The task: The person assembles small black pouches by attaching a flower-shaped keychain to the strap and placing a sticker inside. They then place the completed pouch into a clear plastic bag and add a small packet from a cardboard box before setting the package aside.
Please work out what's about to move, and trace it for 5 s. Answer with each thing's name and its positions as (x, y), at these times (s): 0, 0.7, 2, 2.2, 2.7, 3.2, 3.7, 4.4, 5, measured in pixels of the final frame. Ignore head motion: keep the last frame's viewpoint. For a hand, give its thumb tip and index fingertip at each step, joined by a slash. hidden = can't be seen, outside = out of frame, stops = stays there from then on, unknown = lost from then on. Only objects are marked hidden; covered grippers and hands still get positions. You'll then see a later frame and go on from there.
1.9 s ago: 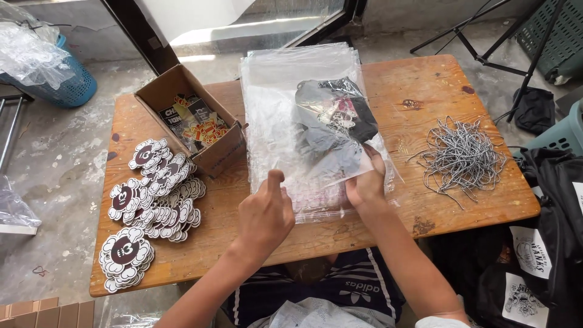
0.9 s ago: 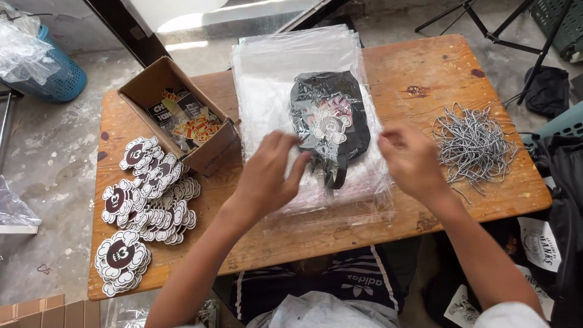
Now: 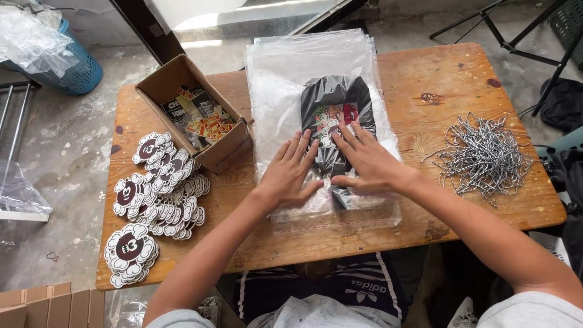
clear plastic bag: (321, 132) (321, 132) (321, 132) (321, 132) (321, 132) (321, 132) (321, 132) (321, 132) (328, 120)
open cardboard box of stickers: (194, 114) (194, 114) (184, 110) (185, 110) (187, 109) (209, 109) (203, 110) (209, 109) (209, 109)
black sticker with white lettering: hidden hidden hidden hidden hidden hidden (176, 80) (363, 140) (348, 123)
left hand: (323, 185)/(318, 142) (297, 172)/(297, 144) (217, 151)/(206, 137) (217, 151)/(206, 138) (216, 151)/(207, 142) (191, 156)/(206, 150) (171, 162)/(188, 153) (329, 227)/(332, 181) (340, 153)/(342, 152)
right hand: (329, 186)/(333, 136) (319, 176)/(328, 138) (186, 111)/(183, 110) (187, 112)/(183, 111) (171, 109)/(160, 104) (181, 89)/(175, 93) (176, 64)/(175, 65) (388, 125)/(386, 130) (335, 209)/(328, 187)

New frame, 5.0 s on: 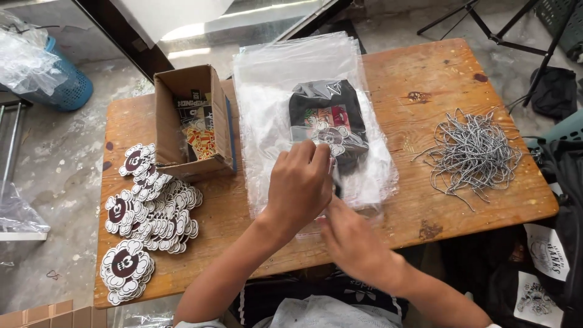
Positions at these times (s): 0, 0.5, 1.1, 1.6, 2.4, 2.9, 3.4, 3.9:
black pouch with flower tag: (328, 124) (328, 124) (328, 124) (328, 124) (328, 124) (328, 124) (328, 124) (331, 136)
black sticker with white lettering: (329, 132) (321, 121) (321, 116) (321, 116) (321, 116) (321, 116) (321, 116) (324, 121)
left hand: (322, 162)/(323, 162) (322, 177)/(328, 169) (292, 213)/(313, 182) (257, 225)/(283, 196) (248, 207)/(276, 194) (247, 217)/(277, 202) (251, 207)/(272, 197) (244, 165)/(252, 185)
right hand: (320, 218)/(313, 196) (322, 148)/(328, 120) (321, 221)/(320, 198) (396, 187)/(385, 176) (355, 201)/(326, 193) (383, 204)/(363, 192) (375, 185)/(367, 185) (383, 143)/(377, 159)

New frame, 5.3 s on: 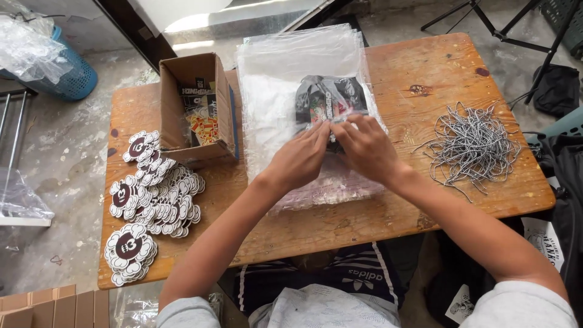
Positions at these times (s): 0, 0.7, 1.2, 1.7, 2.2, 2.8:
black pouch with flower tag: (332, 114) (243, 250) outside outside outside hidden
clear plastic bag: (319, 111) (230, 265) outside outside outside hidden
left hand: (317, 153)/(329, 124) (180, 280)/(171, 253) outside outside outside (307, 296)/(314, 288)
right hand: (336, 146)/(333, 128) (295, 220)/(284, 205) outside outside/(169, 315) outside (340, 281)/(340, 294)

